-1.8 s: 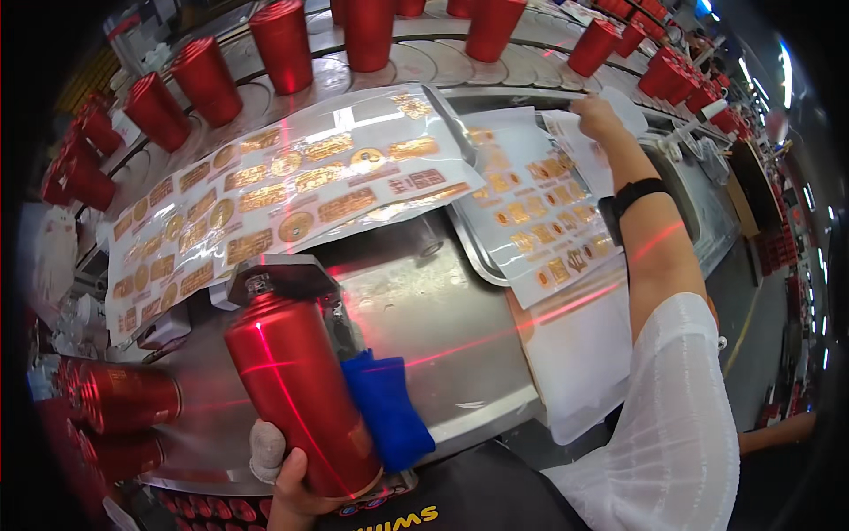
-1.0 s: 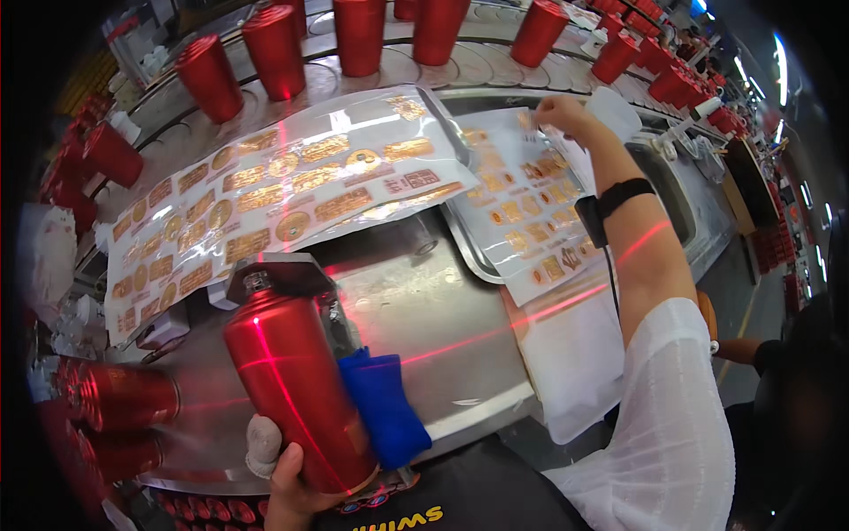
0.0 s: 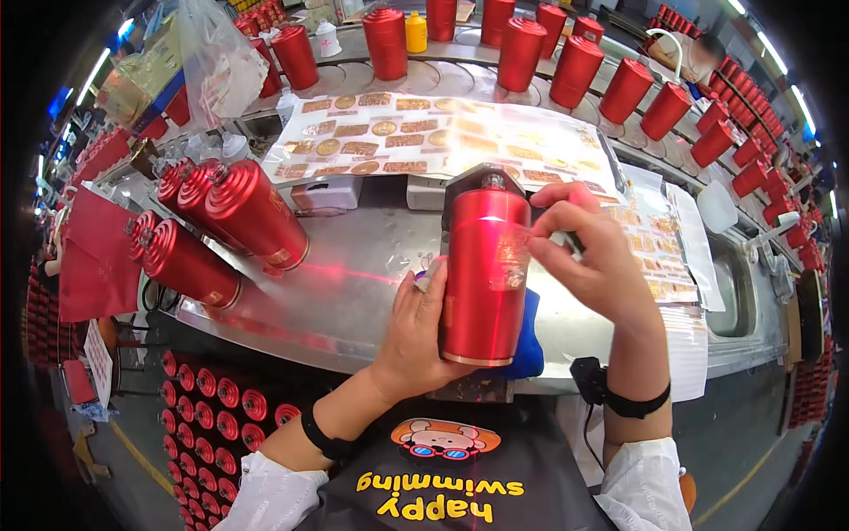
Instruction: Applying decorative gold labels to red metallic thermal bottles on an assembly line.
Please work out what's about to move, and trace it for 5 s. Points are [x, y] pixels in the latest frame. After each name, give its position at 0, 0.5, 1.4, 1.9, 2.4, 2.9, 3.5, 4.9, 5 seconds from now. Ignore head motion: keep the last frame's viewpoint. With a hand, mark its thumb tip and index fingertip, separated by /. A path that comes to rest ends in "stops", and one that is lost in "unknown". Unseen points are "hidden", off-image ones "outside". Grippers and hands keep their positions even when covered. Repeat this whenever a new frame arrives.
gold square-seal label: [509, 259] [491, 249] stops
green scraper: [568, 242] [542, 237] [542, 240] [545, 247] [543, 244] [542, 244] [541, 247] [569, 254] [545, 238]
left hand: [491, 361]/[441, 261] [492, 247]/[448, 198] [492, 244]/[451, 196] [489, 241]/[452, 196] [471, 216]/[455, 193] [478, 221]/[455, 195] [482, 218]/[457, 191] [491, 251]/[447, 196] [493, 252]/[447, 197]
right hand: [536, 247]/[545, 239] [514, 240]/[525, 233] [504, 233]/[523, 232] [506, 245]/[525, 236] [507, 241]/[526, 235] [505, 244]/[526, 231] [496, 283]/[508, 227] [548, 264]/[562, 214] [543, 244]/[552, 206]

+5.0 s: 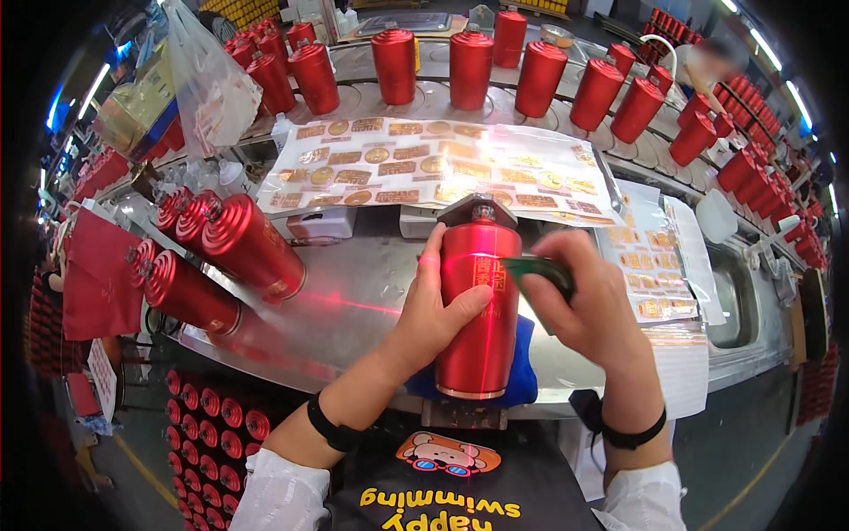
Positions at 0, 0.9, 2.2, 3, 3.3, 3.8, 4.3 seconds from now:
red metallic bottle: [478, 308] [476, 309] [506, 291] [203, 316] stops
gold square-seal label: [488, 281] [490, 289] [520, 260] hidden hidden hidden hidden
green scraper: [541, 273] [572, 258] [487, 344] [574, 274] [552, 234] [517, 177] [280, 274]
left hand: [487, 289]/[442, 228] [507, 340]/[512, 268] [478, 183]/[503, 197] [161, 286]/[164, 270] [175, 273]/[164, 266] [199, 299]/[163, 285] [275, 384]/[270, 371]
right hand: [538, 279]/[548, 239] [565, 241]/[569, 236] [488, 333]/[479, 321] [579, 264]/[583, 246] [550, 210]/[550, 180] [515, 140]/[484, 130] [250, 255]/[245, 245]

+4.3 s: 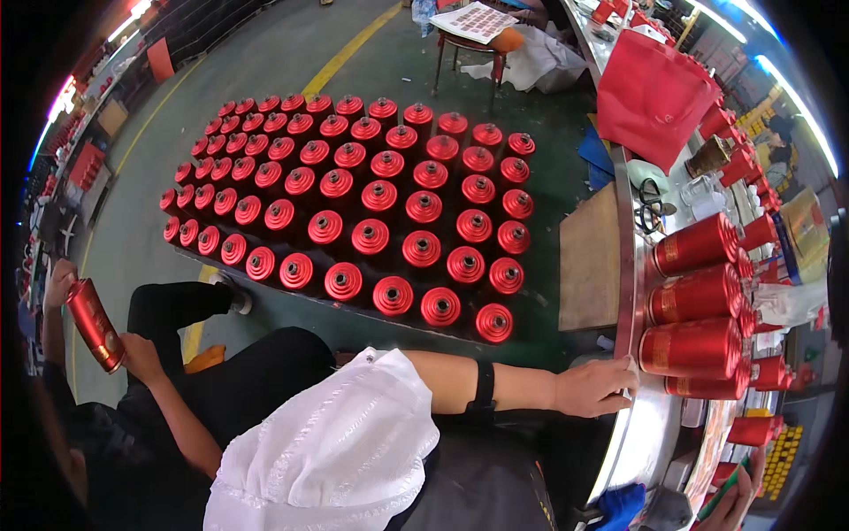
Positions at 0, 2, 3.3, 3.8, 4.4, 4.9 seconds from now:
green scraper: [723, 494] hidden hidden [695, 520] [681, 528] outside
left hand: [629, 405]/[632, 391] [143, 323]/[150, 293] [449, 483]/outside [133, 508]/outside outside/[207, 522] outside/[192, 527]
right hand: [737, 483]/[739, 467] [699, 502]/[708, 483] [703, 515]/[712, 495] [687, 525]/[697, 510] [682, 527]/[691, 512] [681, 528]/[691, 513]

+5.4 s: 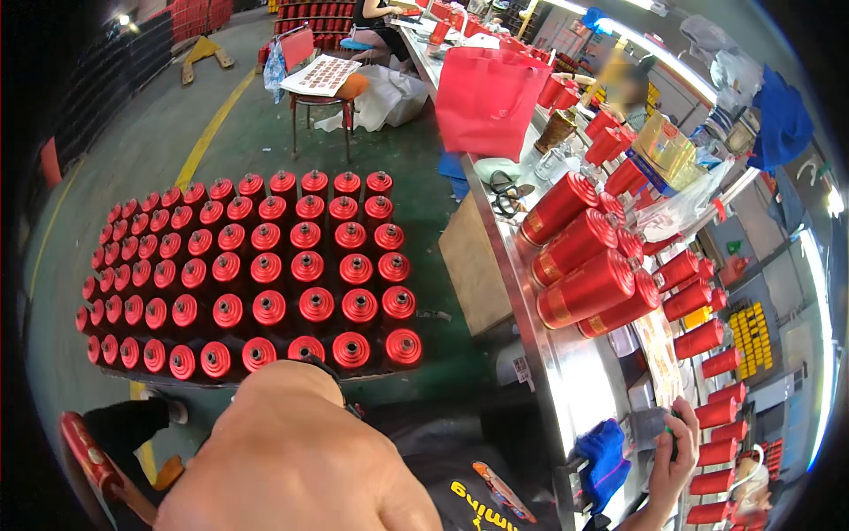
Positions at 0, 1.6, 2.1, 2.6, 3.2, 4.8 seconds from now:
red metallic bottle: hidden hidden hidden [736, 422] [626, 462] [631, 455]
left hand: outside [575, 412]/[574, 405] [587, 400]/[576, 395] [615, 415]/[623, 393] [660, 445]/[648, 452] [639, 449]/[634, 420]
right hand: [666, 436]/[667, 419] [723, 344]/[726, 337] unknown

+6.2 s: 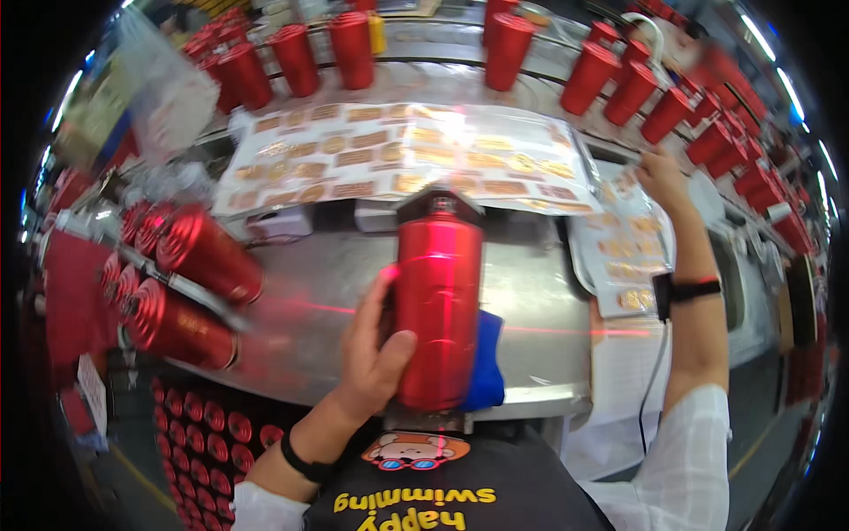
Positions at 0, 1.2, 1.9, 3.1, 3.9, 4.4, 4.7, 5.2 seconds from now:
left hand: [409, 333]/[388, 269] [442, 305]/[402, 234] [450, 310]/[400, 233] [438, 303]/[403, 233] [433, 293]/[403, 233] [420, 288]/[403, 236] [416, 286]/[403, 235] [437, 252]/[411, 212]
right hand: [636, 172]/[641, 171] [455, 231]/[472, 227] [453, 229]/[475, 226] [453, 229]/[475, 225] [479, 279]/[477, 229] [455, 359]/[462, 294] [449, 365]/[453, 306] [448, 366]/[452, 307]

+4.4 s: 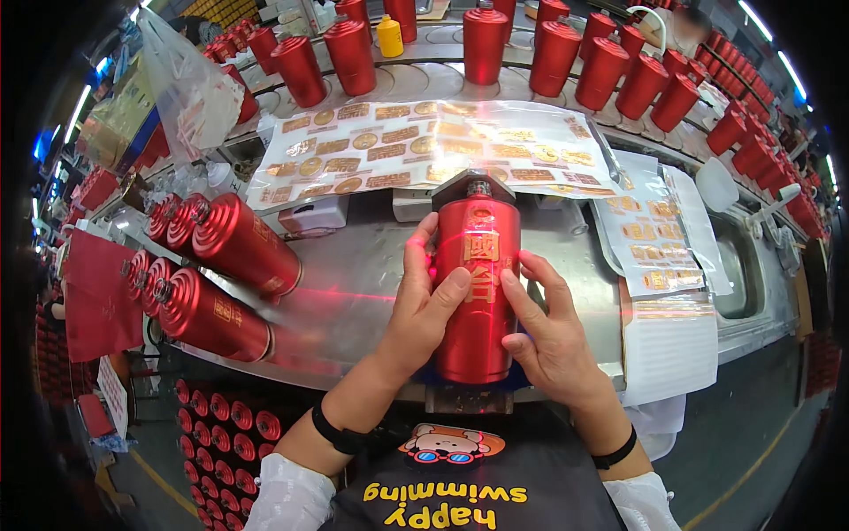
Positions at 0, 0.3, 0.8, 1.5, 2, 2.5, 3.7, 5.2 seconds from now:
green scraper: hidden hidden hidden hidden hidden [554, 228] [563, 198] [565, 315]
left hand: [463, 269]/[442, 223] [460, 267]/[441, 221] [478, 235]/[448, 200] [473, 211]/[466, 199] [479, 220]/[464, 194] [486, 235]/[461, 196] [496, 282]/[510, 246] [496, 356]/[517, 284]
right hand: [499, 338]/[503, 273] [492, 344]/[495, 286] [492, 346]/[494, 287] [491, 347]/[494, 288] [504, 339]/[505, 279] [539, 205]/[536, 194] [555, 179]/[557, 170] [555, 320]/[565, 310]

